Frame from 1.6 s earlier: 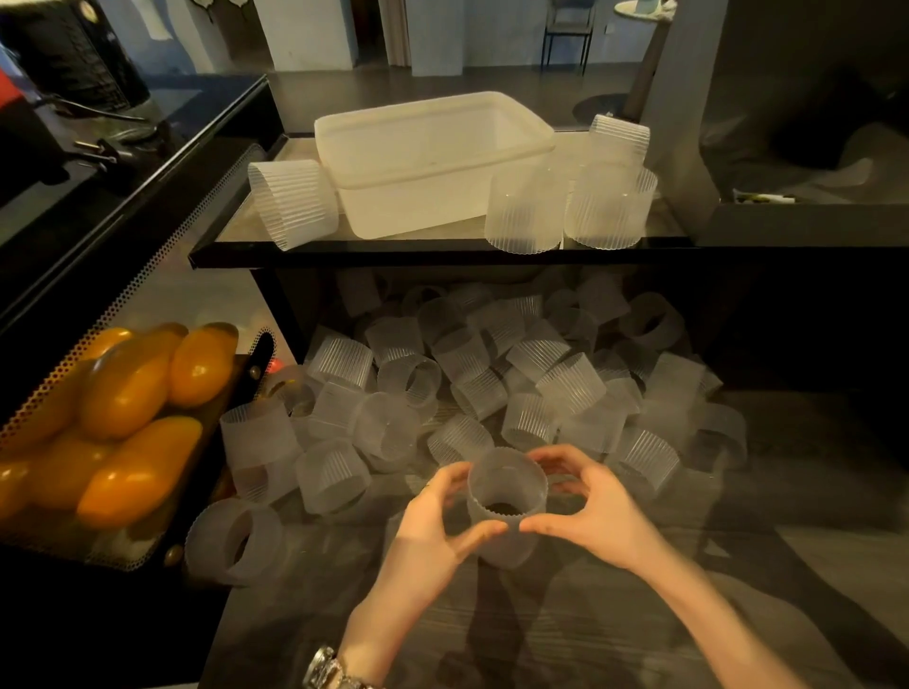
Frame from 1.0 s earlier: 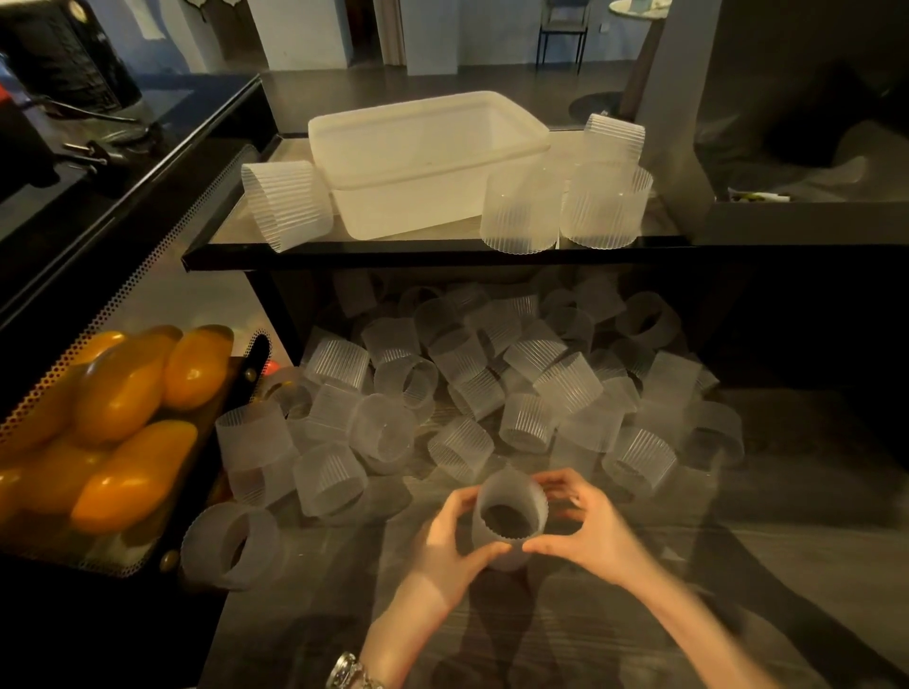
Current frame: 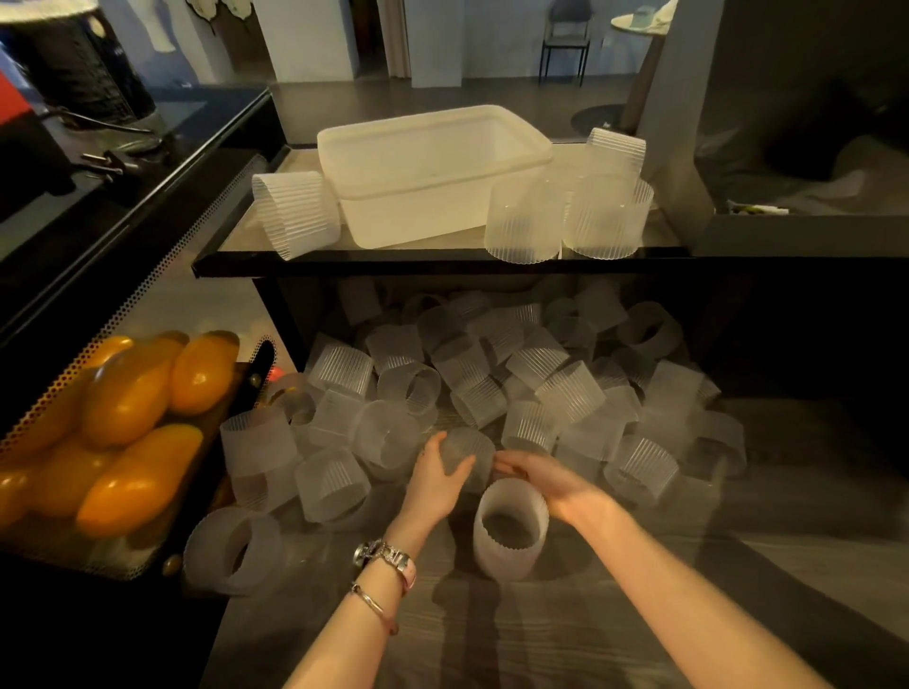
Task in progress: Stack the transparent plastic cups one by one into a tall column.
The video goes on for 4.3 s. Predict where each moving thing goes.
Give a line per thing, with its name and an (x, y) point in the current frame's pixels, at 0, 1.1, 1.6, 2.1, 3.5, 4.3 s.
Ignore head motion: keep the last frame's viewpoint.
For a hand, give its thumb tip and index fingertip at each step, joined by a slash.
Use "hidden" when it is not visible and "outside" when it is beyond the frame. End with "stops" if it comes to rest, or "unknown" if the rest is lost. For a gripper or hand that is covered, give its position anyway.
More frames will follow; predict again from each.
translucent ribbed plastic cup: (467, 459) (500, 491) (513, 524) (512, 523) (511, 538) (511, 538)
translucent ribbed plastic cup: (386, 436) (386, 436) (386, 436) (386, 436) (428, 443) (516, 469)
left hand: (472, 454)/(442, 426) (514, 531)/(484, 457) (524, 563)/(498, 499) (523, 566)/(495, 497) (436, 485)/(403, 427) (524, 510)/(484, 436)
right hand: (493, 459)/(480, 463) (517, 518)/(513, 451) (542, 567)/(532, 494) (539, 564)/(529, 492) (442, 462)/(437, 406) (530, 509)/(532, 434)

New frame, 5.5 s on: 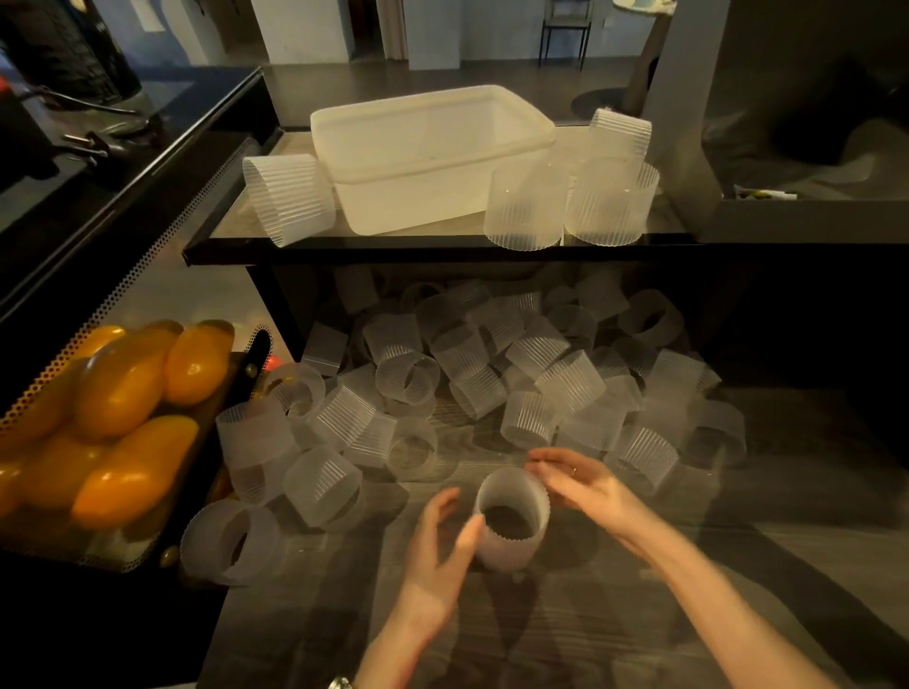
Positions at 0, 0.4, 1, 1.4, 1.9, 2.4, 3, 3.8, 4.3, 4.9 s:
translucent ribbed plastic cup: (411, 445) (411, 445) (434, 449) (464, 420) (501, 424) (517, 487) (507, 512) stops
translucent ribbed plastic cup: (342, 415) (342, 415) (342, 415) (342, 415) (342, 415) (342, 415) (342, 415) (342, 415) (396, 444) (451, 429)
left hand: (485, 525)/(465, 493) (421, 496)/(388, 467) (431, 484)/(414, 446) (455, 466)/(448, 420) (507, 461)/(468, 392) (526, 535)/(495, 455) (508, 553)/(483, 489) (436, 498)/(380, 453) (439, 492)/(393, 441) (470, 455)/(428, 414)
right hand: (536, 475)/(525, 461) (475, 452)/(462, 430) (466, 463)/(453, 434) (501, 432)/(493, 402) (523, 460)/(531, 385) (536, 532)/(540, 456) (526, 548)/(533, 483) (441, 446)/(422, 408) (441, 456)/(429, 413) (483, 447)/(473, 385)

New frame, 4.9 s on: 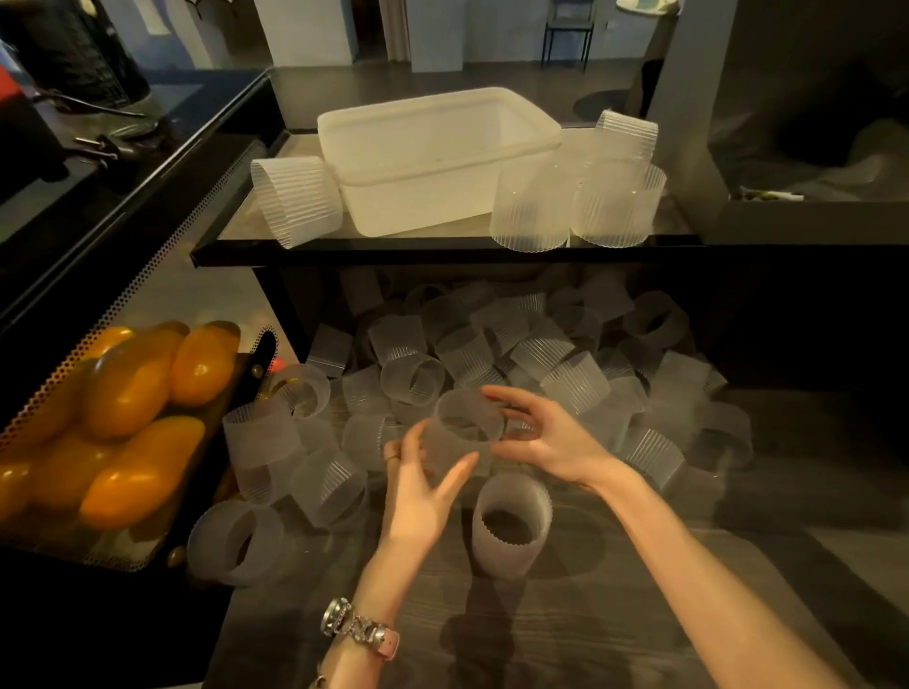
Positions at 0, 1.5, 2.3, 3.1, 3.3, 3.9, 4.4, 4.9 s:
translucent ribbed plastic cup: (463, 430) (517, 485) (521, 500) (521, 500) (521, 500) (521, 500) hidden hidden
translucent ribbed plastic cup: (534, 417) (534, 417) (534, 417) (507, 400) (509, 396) (518, 439) (512, 490) (512, 489)
left hand: (475, 456)/(433, 415) (530, 528)/(496, 459) (486, 423)/(497, 421) (478, 412)/(488, 375) (487, 428)/(486, 367) (525, 484)/(497, 395) (515, 533)/(486, 456) (523, 543)/(488, 463)
right hand: (489, 448)/(479, 386) (522, 518)/(526, 449) (547, 421)/(551, 413) (537, 416)/(528, 381) (527, 427)/(530, 375) (531, 482)/(542, 407) (526, 528)/(534, 460) (526, 526)/(533, 460)

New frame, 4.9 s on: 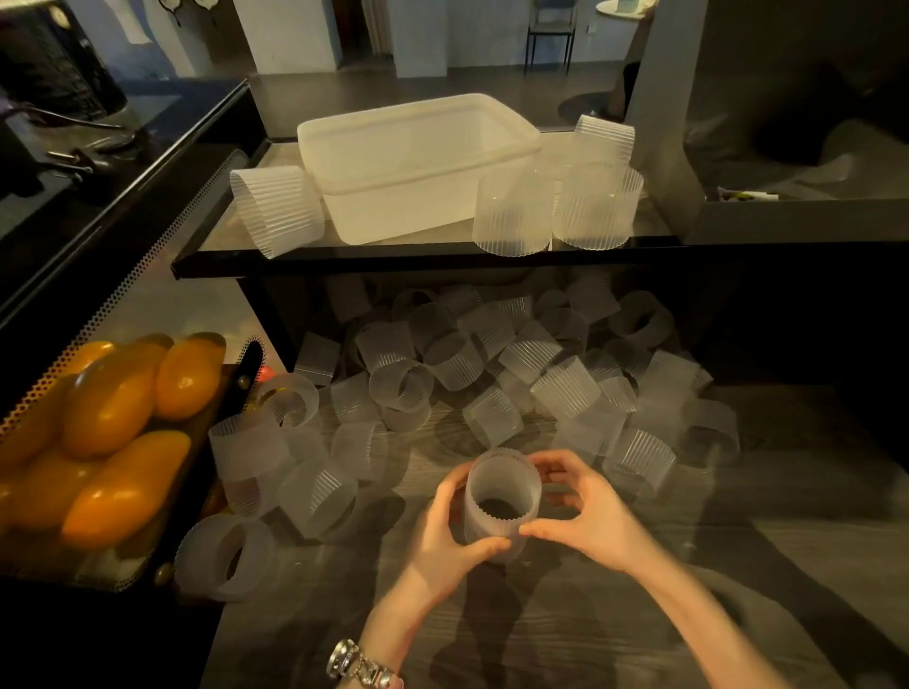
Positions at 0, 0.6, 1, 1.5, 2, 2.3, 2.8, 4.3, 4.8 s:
translucent ribbed plastic cup: (493, 418) (493, 418) (489, 419) (484, 409) (502, 419) (504, 471) (501, 491) (515, 499) (515, 499)
translucent ribbed plastic cup: (565, 388) (565, 388) (565, 388) (565, 388) (565, 388) (565, 388) (565, 388) (548, 396) (504, 383)
left hand: (514, 547)/(478, 468) (464, 413)/(459, 398) (477, 435)/(472, 398) (467, 435)/(464, 378) (500, 447)/(474, 390) (502, 515)/(476, 440) (506, 533)/(476, 466) (527, 423)/(522, 399) (480, 422)/(473, 367)
right hand: (517, 529)/(523, 463) (508, 424)/(506, 396) (491, 452)/(495, 406) (490, 436)/(491, 388) (521, 433)/(515, 399) (523, 508)/(521, 442) (518, 534)/(520, 463) (545, 402)/(569, 375) (538, 395)/(524, 362)

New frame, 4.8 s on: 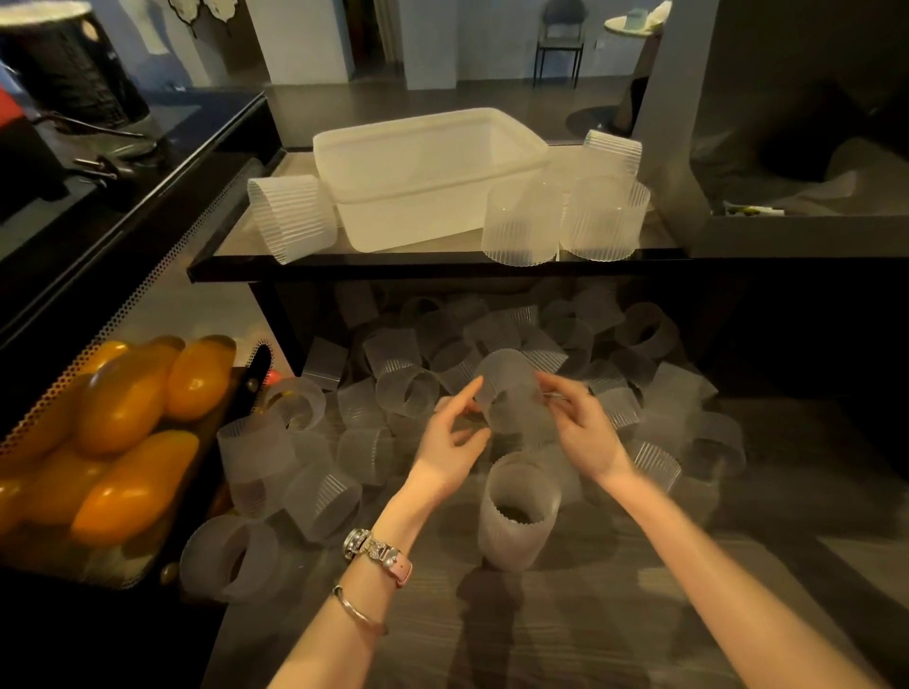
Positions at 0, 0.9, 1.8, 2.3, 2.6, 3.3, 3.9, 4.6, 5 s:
translucent ribbed plastic cup: (510, 391) (520, 422) (524, 503) stops
translucent ribbed plastic cup: hidden hidden hidden (573, 488) (581, 484) (537, 458) (491, 432) (491, 436) (483, 463)
left hand: (485, 429)/(479, 375) (527, 458)/(498, 382) (535, 544)/(502, 480) (493, 479)/(490, 459) (507, 469)/(512, 450) (507, 470)/(504, 456) (468, 420)/(464, 411) (486, 435)/(462, 402) (482, 489)/(461, 440)
right hand: (543, 404)/(530, 371) (526, 472)/(535, 389) (526, 546)/(540, 477) (564, 523)/(563, 463) (549, 511)/(585, 455) (543, 473)/(560, 451) (517, 429)/(531, 401) (502, 429)/(515, 390) (522, 470)/(513, 438)

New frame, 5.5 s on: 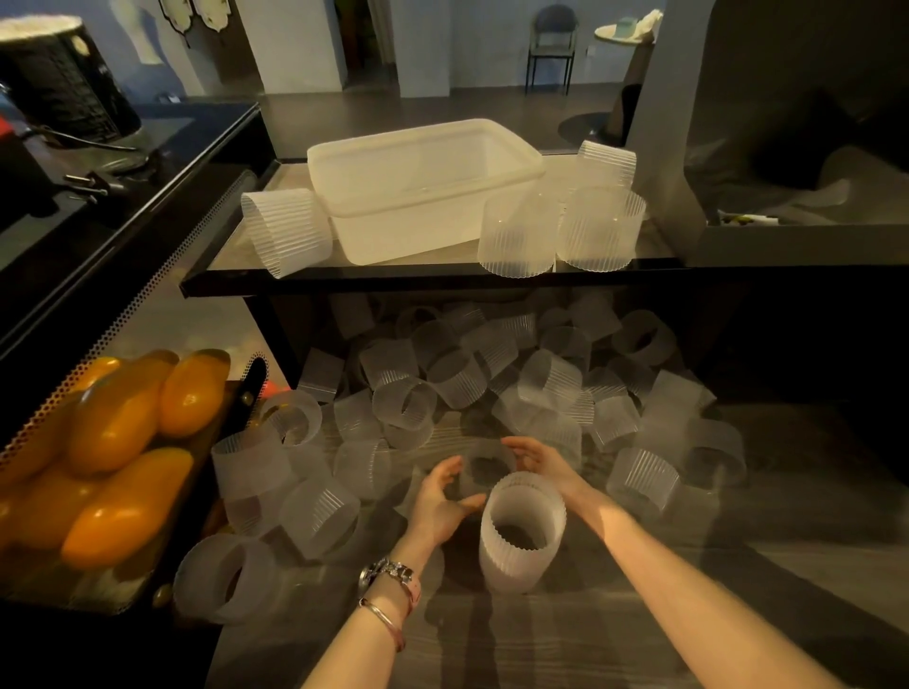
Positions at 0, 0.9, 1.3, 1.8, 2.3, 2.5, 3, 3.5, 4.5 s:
translucent ribbed plastic cup: (486, 467) (522, 508) (523, 517) stops
translucent ribbed plastic cup: (554, 436) (554, 436) (554, 436) (554, 436) (550, 441) (549, 442) (531, 446) (494, 466) (491, 473)
left hand: (485, 499)/(464, 456) (542, 555)/(499, 471) (539, 569)/(506, 489) (498, 463)/(502, 442) (530, 462)/(520, 441) (530, 457)/(526, 443) (512, 469)/(511, 423) (491, 510)/(468, 451) (492, 511)/(464, 456)
right hand: (503, 484)/(500, 445) (534, 547)/(538, 468) (535, 561)/(542, 485) (568, 465)/(584, 434) (541, 463)/(562, 436) (542, 462)/(563, 436) (524, 489)/(536, 434) (514, 482)/(519, 460) (512, 488)/(518, 451)

